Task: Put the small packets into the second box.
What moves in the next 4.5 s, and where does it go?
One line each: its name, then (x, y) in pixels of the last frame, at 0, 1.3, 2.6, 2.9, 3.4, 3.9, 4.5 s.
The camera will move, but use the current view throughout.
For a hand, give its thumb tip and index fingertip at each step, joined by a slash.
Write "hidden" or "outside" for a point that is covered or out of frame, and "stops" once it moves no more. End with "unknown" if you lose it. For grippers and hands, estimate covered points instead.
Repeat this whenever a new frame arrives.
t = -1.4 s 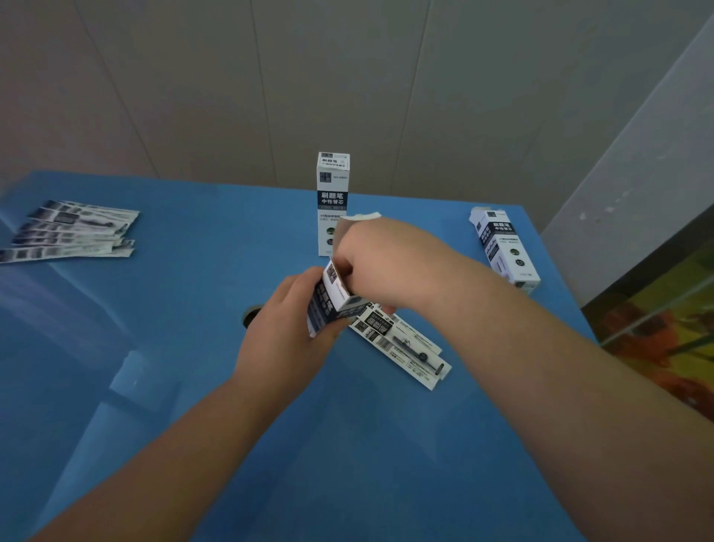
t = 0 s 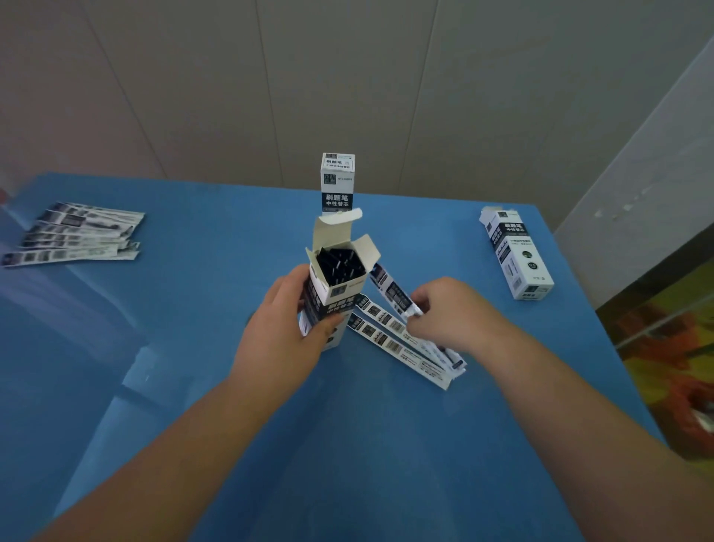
white and navy pen refill box: (332, 295) (331, 299) (332, 299) (334, 302) (335, 305) (340, 315) (345, 313)
few pen refill packets: (411, 312) (376, 187) (357, 264) (353, 268) hidden hidden hidden
left hand: (335, 317)/(323, 273) (341, 320)/(331, 273) (341, 323)/(332, 274) (344, 328)/(333, 274) (348, 329)/(336, 280) (342, 327)/(324, 261) (336, 302)/(339, 264)
right hand: (414, 324)/(419, 325) (356, 214)/(350, 217) (341, 279)/(346, 277) (344, 278)/(343, 282) (355, 279)/(368, 294) (349, 299)/(357, 262) (351, 280)/(370, 263)

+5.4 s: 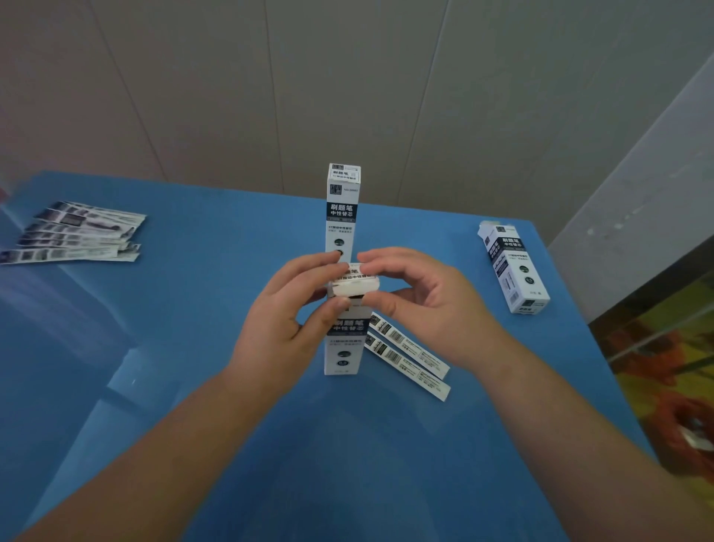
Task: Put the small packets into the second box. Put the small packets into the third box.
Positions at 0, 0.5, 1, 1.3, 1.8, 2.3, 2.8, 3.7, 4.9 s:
white and navy pen refill box: (348, 323) (346, 321) (343, 320) (346, 314) (434, 233) (432, 225) (433, 217) stops
white and navy pen refill box: (514, 267) (514, 267) (514, 267) (514, 267) (514, 267) (514, 267) (514, 267) (506, 268) (316, 319)
left hand: (340, 294)/(348, 265) (332, 286)/(346, 274) (333, 296)/(348, 274) (335, 352)/(346, 307) (411, 269)/(418, 237) (413, 259)/(418, 230) (427, 288)/(399, 267) (535, 269)/(495, 258) (337, 339)/(312, 308)
right hand: (366, 296)/(358, 270) (362, 304)/(355, 275) (357, 308)/(358, 291) (349, 342)/(355, 286) (425, 266)/(422, 238) (431, 255)/(425, 233) (472, 268)/(475, 245) (640, 346)/(651, 312) (402, 380)/(415, 356)

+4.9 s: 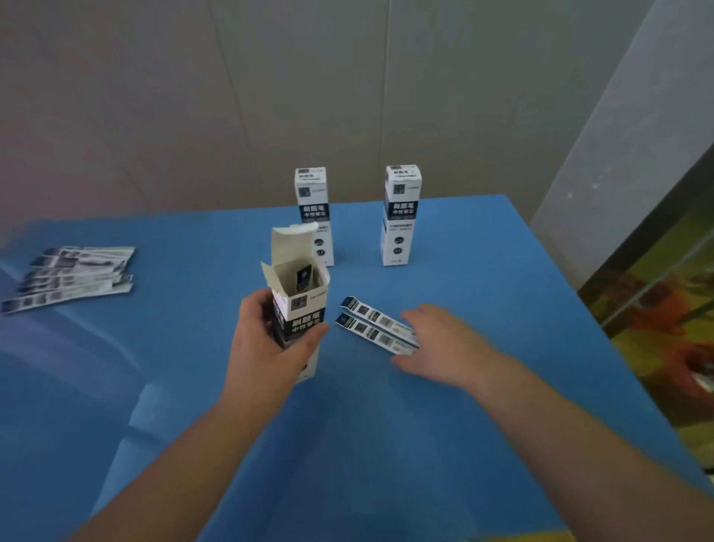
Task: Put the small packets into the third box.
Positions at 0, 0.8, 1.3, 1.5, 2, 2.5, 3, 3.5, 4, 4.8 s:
white and navy pen refill box: (298, 313) (289, 329) (297, 330) (303, 333) (325, 313) (394, 277) (391, 281) (387, 290) stops
pair of pen refill packets: (379, 327) (407, 295) (384, 225) (337, 241) (339, 289) hidden hidden hidden hidden hidden
left hand: (322, 329)/(291, 302) (312, 348)/(279, 319) (318, 352)/(290, 314) (324, 356)/(295, 317) (347, 336)/(316, 302) (414, 299)/(394, 266) (394, 323)/(392, 279) (303, 353)/(286, 306) (212, 386)/(187, 330) (8, 364)/outside
right hand: (394, 361)/(405, 336) (394, 315)/(404, 327) (319, 252)/(320, 267) (290, 283)/(302, 282) (334, 281)/(341, 249) (399, 287)/(396, 254) (400, 303)/(400, 273) (367, 358)/(378, 332) (279, 345)/(281, 309) (112, 328)/(124, 300)

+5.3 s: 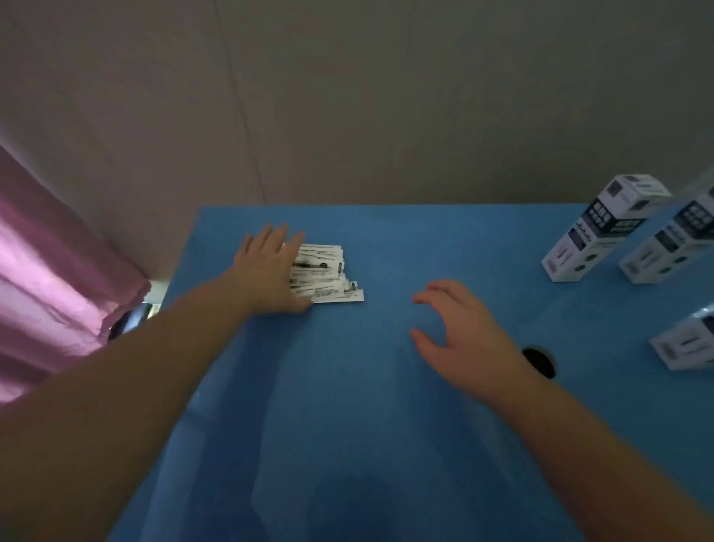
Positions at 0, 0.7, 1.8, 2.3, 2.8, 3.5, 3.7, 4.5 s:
white and navy pen refill box: (686, 341) (686, 341) (686, 341) (686, 341) (686, 341) (703, 314) (679, 319) (667, 348)
stack of pen refill packets: (312, 274) (316, 272) (529, 372) outside outside outside outside outside
left hand: (309, 301)/(297, 231) (295, 286)/(293, 278) (517, 384)/(508, 395) (709, 411)/(710, 408) outside outside outside outside
right hand: (417, 335)/(416, 304) (431, 334)/(430, 304) (688, 423)/(672, 376) outside outside outside outside outside

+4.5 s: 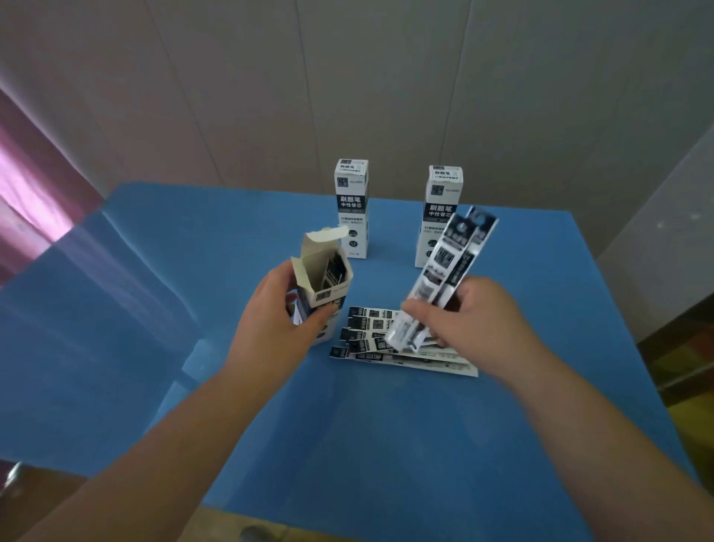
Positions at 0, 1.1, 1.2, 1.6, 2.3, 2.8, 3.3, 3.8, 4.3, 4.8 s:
few pen refill packets: (443, 277) (341, 279) hidden hidden hidden hidden hidden hidden hidden hidden
few pen refill packets: hidden hidden hidden (385, 349) (386, 338) (410, 302) (440, 230) (401, 207) (381, 241) (359, 265)
right hand: (405, 301)/(411, 306) (346, 233)/(356, 229) (375, 249)/(379, 243) (400, 357)/(406, 348) (415, 341)/(421, 341) (414, 323)/(433, 326) (399, 216)/(398, 225) (360, 204)/(362, 212) (332, 257)/(344, 225) (336, 251)/(344, 232)

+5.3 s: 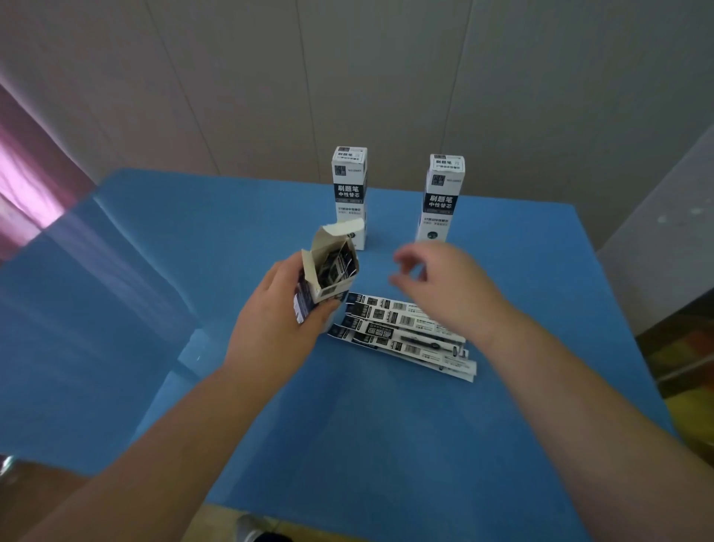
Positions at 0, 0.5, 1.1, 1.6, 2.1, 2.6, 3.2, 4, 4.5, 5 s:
few pen refill packets: hidden (388, 324) (408, 292) (444, 213) (382, 214) (359, 255) (354, 270) hidden hidden hidden
few pen refill packets: hidden hidden hidden hidden hidden hidden hidden hidden (384, 313) (401, 288)
left hand: (332, 302)/(320, 260) (331, 303)/(315, 263) (334, 305)/(319, 262) (335, 303)/(321, 266) (341, 310)/(330, 278) (341, 307)/(330, 275) (345, 310)/(334, 277) (338, 303)/(323, 260) stops
right hand: (388, 273)/(387, 258) (410, 341)/(409, 336) (410, 301)/(434, 322) (418, 226)/(411, 239) (349, 233)/(361, 253) (336, 257)/(357, 271) (338, 275)/(342, 285) (398, 332)/(408, 322) (414, 324)/(418, 334) (429, 303)/(421, 309)

